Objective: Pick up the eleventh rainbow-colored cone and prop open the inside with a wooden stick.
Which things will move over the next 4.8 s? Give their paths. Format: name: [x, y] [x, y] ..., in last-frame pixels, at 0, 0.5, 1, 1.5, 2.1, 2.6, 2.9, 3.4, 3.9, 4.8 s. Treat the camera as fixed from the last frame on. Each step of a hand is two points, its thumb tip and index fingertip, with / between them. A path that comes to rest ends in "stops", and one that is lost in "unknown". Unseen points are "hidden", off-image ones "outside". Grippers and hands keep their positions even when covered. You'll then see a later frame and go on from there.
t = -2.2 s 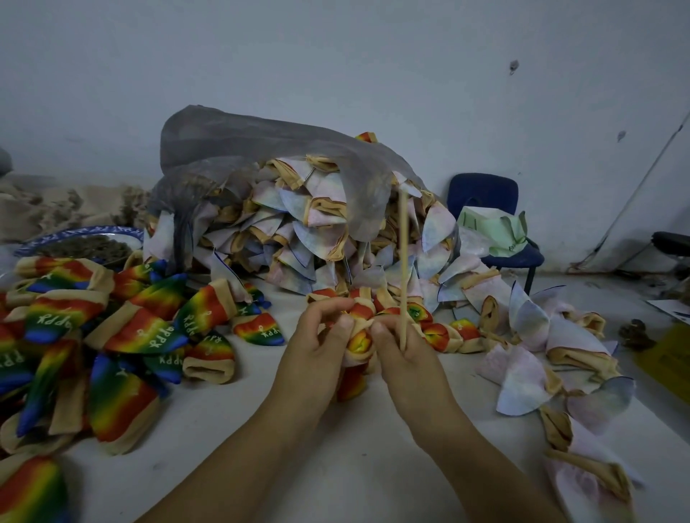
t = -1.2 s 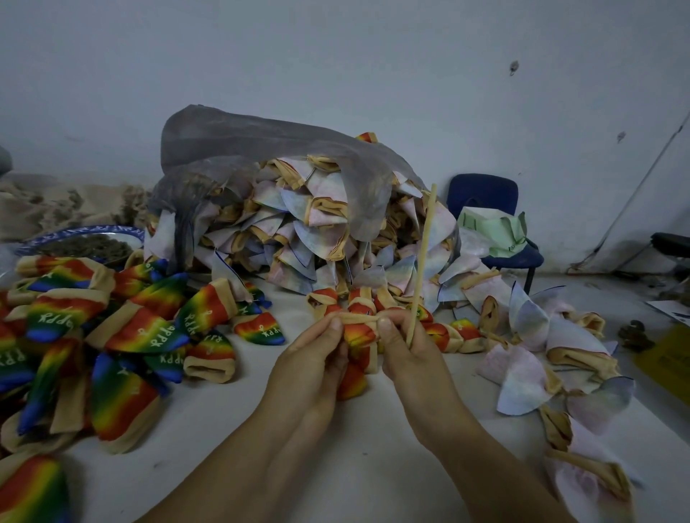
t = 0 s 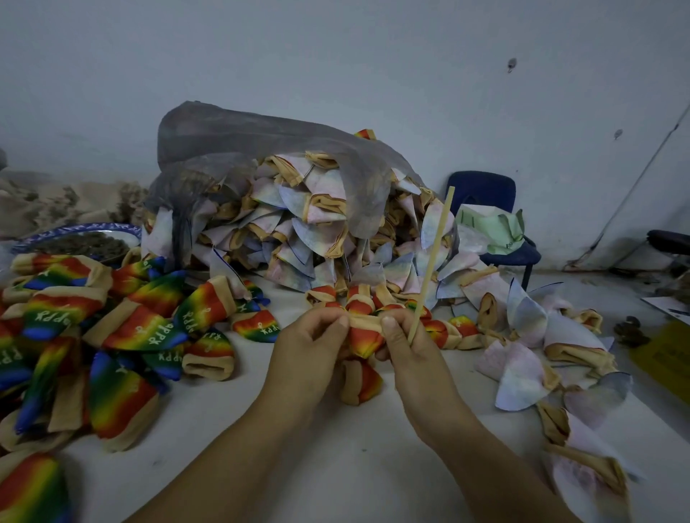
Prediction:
wooden stick: [430, 267] [440, 289] [391, 277] [390, 268] [389, 271] [388, 269] [327, 300] [359, 287] [343, 325] [347, 334]
rainbow fabric cone: [363, 335] [377, 334] [336, 329] [355, 340] [358, 338] [358, 332] [338, 335] [348, 356] [285, 317] [309, 313]
left hand: [341, 314]/[357, 317] [354, 296]/[358, 292] [374, 314]/[359, 330] [346, 298]/[374, 319] [394, 346]/[377, 299] [368, 331]/[371, 320] [344, 327]/[359, 327] [350, 315]/[377, 322] [278, 279]/[293, 288] [316, 282]/[331, 301]
right hand: [385, 317]/[370, 329] [393, 311]/[377, 319] [369, 327]/[354, 335] [362, 327]/[356, 324] [371, 322]/[368, 339] [379, 319]/[376, 345] [355, 342]/[351, 356] [357, 335]/[346, 343] [384, 344]/[364, 325] [370, 345]/[358, 334]

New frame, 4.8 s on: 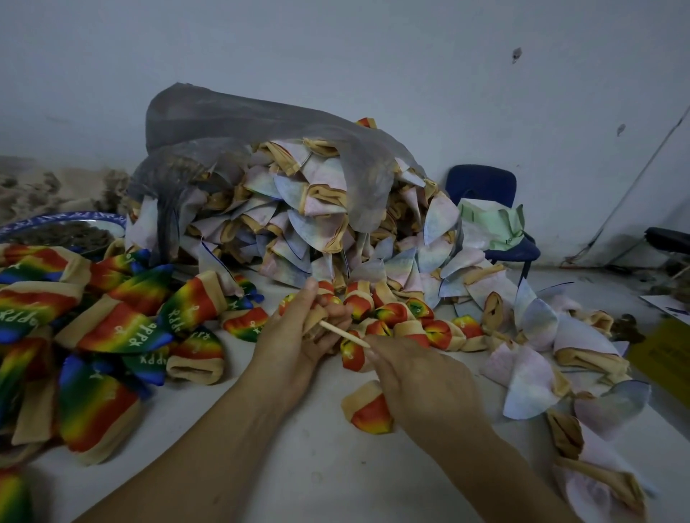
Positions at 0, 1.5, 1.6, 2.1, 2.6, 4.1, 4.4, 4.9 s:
wooden stick: [346, 335] [338, 344] [338, 343] [350, 329] [353, 328] [340, 322] [374, 310] [373, 321]
rainbow fabric cone: [305, 313] [298, 304] [297, 306] [314, 297] [313, 297] [296, 296] [337, 277] [325, 291]
left hand: [313, 279]/[329, 300] [321, 289]/[315, 326] [321, 287]/[321, 325] [305, 279]/[324, 306] [319, 274]/[322, 329] [350, 292]/[377, 339] [336, 288]/[352, 317] [324, 285]/[331, 317]
right hand: [371, 348]/[357, 335] [347, 354]/[332, 366] [350, 355]/[337, 360] [370, 345]/[360, 353] [369, 341]/[367, 361] [358, 338]/[355, 360] [385, 324]/[385, 351] [390, 335]/[380, 344]

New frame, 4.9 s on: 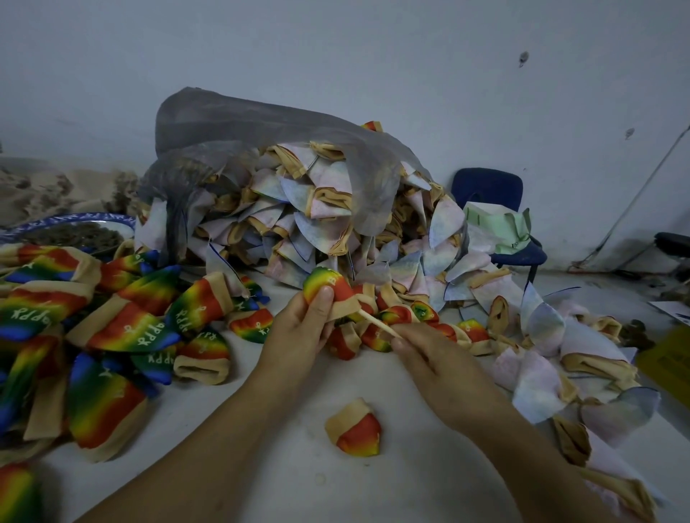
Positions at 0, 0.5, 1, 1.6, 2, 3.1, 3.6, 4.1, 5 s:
wooden stick: [377, 324] [363, 330] [376, 327] [367, 329] [375, 324] [368, 339] [359, 340] [365, 340] [374, 333]
rainbow fabric cone: [330, 293] [332, 295] [327, 302] [319, 301] [335, 294] [319, 305] [318, 309] [325, 310] [326, 309]
left hand: [329, 287]/[336, 319] [332, 282]/[346, 318] [334, 290]/[354, 318] [318, 297]/[342, 323] [346, 296]/[358, 330] [317, 283]/[335, 318] [305, 291]/[326, 323] [337, 301]/[350, 330] [343, 299]/[370, 335]
right hand: [394, 338]/[384, 346] [372, 343]/[358, 358] [396, 333]/[396, 348] [384, 340]/[385, 360] [381, 333]/[367, 348] [376, 347]/[367, 351] [369, 344]/[358, 361] [368, 345]/[355, 368] [380, 338]/[370, 344]

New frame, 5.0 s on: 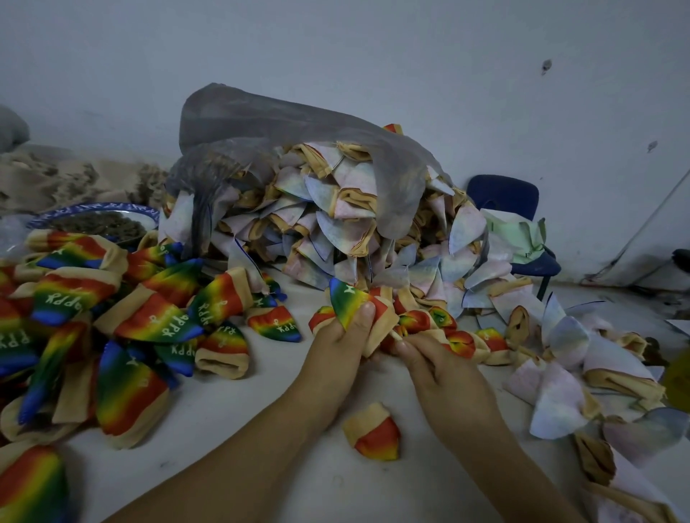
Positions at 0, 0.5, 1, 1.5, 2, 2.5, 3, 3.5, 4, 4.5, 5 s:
wooden stick: [395, 336] [464, 293] [404, 304] [447, 286] [440, 291] [438, 288] [443, 287] [370, 322] [371, 341] [376, 340] [393, 329]
rainbow fabric cone: [361, 311] [357, 305] [387, 348] [402, 331] [252, 289] stops
rainbow fabric cone: [322, 320] [322, 320] [322, 320] [322, 320] [322, 320] [359, 328] [397, 337] [324, 306] [338, 316] [345, 315] [333, 309]
left hand: [367, 301]/[391, 339] [361, 304]/[378, 288] [383, 311]/[397, 313] [406, 336]/[413, 332] [327, 279]/[323, 267] [378, 327]/[400, 297] [393, 295]/[423, 312] [317, 278]/[347, 282] [342, 283]/[350, 286] [358, 289]/[381, 293] [354, 316]/[370, 275]
right hand: [402, 342]/[390, 348] [457, 323]/[456, 351] [392, 340]/[398, 356] [417, 325]/[417, 345] [439, 319]/[428, 348] [419, 325]/[409, 329] [404, 328]/[399, 332] [415, 344]/[408, 362] [396, 348]/[390, 353] [383, 348]/[379, 357] [423, 341]/[411, 337]

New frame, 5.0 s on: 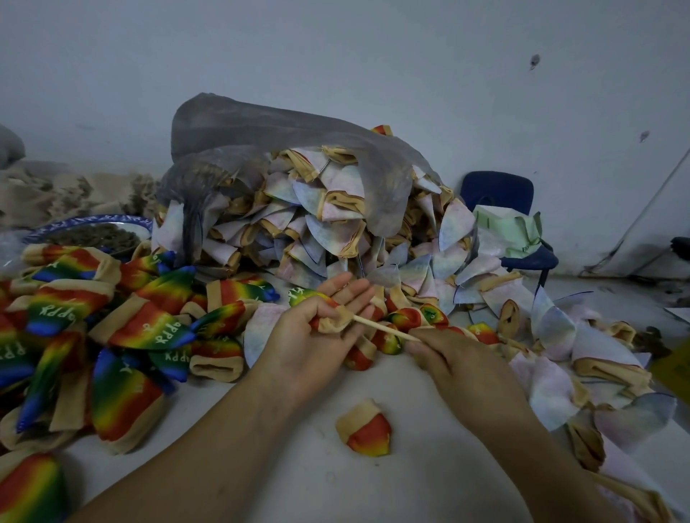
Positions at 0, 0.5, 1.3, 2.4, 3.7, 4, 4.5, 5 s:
wooden stick: [383, 328] [370, 339] [362, 338] [385, 316] [459, 260] [501, 273] [416, 271] [459, 265]
rainbow fabric cone: [320, 310] [321, 303] [306, 308] [327, 282] [420, 345] [432, 346] [396, 322] [254, 280]
left hand: [343, 316]/[358, 276] [352, 327]/[384, 292] [330, 287]/[348, 323] [325, 285]/[342, 284] [413, 345]/[389, 354] [419, 348]/[415, 360] [388, 317]/[390, 342] [384, 328]/[386, 307]
right hand: [412, 338]/[401, 335] [384, 354]/[370, 371] [377, 348]/[376, 357] [407, 331]/[406, 346] [424, 311]/[398, 321] [433, 309]/[419, 320] [400, 319]/[394, 347] [444, 308]/[415, 342]

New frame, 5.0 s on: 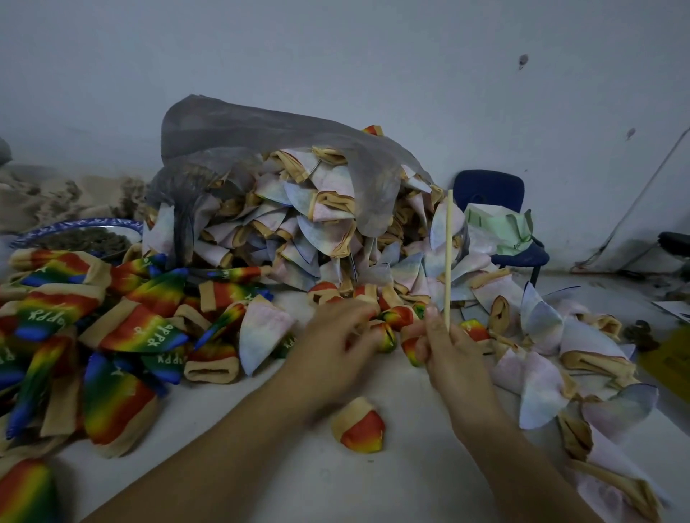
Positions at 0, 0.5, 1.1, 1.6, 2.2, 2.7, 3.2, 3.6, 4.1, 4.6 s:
wooden stick: [448, 262] [388, 267] [386, 268] [377, 270] [341, 326] [340, 333] [343, 330] [339, 341] [344, 334] [348, 333]
rainbow fabric cone: hidden [360, 327] [367, 334] [364, 330] [285, 296] [298, 302] [286, 298] [292, 301] [292, 298] [308, 295]
left hand: [376, 326]/[379, 305] [358, 297]/[372, 301] [374, 299]/[386, 317] [374, 298]/[374, 327] [280, 259]/[310, 268] [311, 280]/[315, 300] [318, 277]/[318, 301] [328, 293]/[323, 318] [302, 271]/[337, 289] [336, 291]/[362, 315]
right hand: [435, 305]/[407, 339] [364, 337]/[367, 307] [374, 328]/[370, 321] [373, 326]/[376, 339] [390, 345]/[399, 368] [366, 350]/[364, 363] [381, 348]/[381, 361] [353, 350]/[354, 369] [366, 345]/[364, 374] [365, 342]/[356, 378]

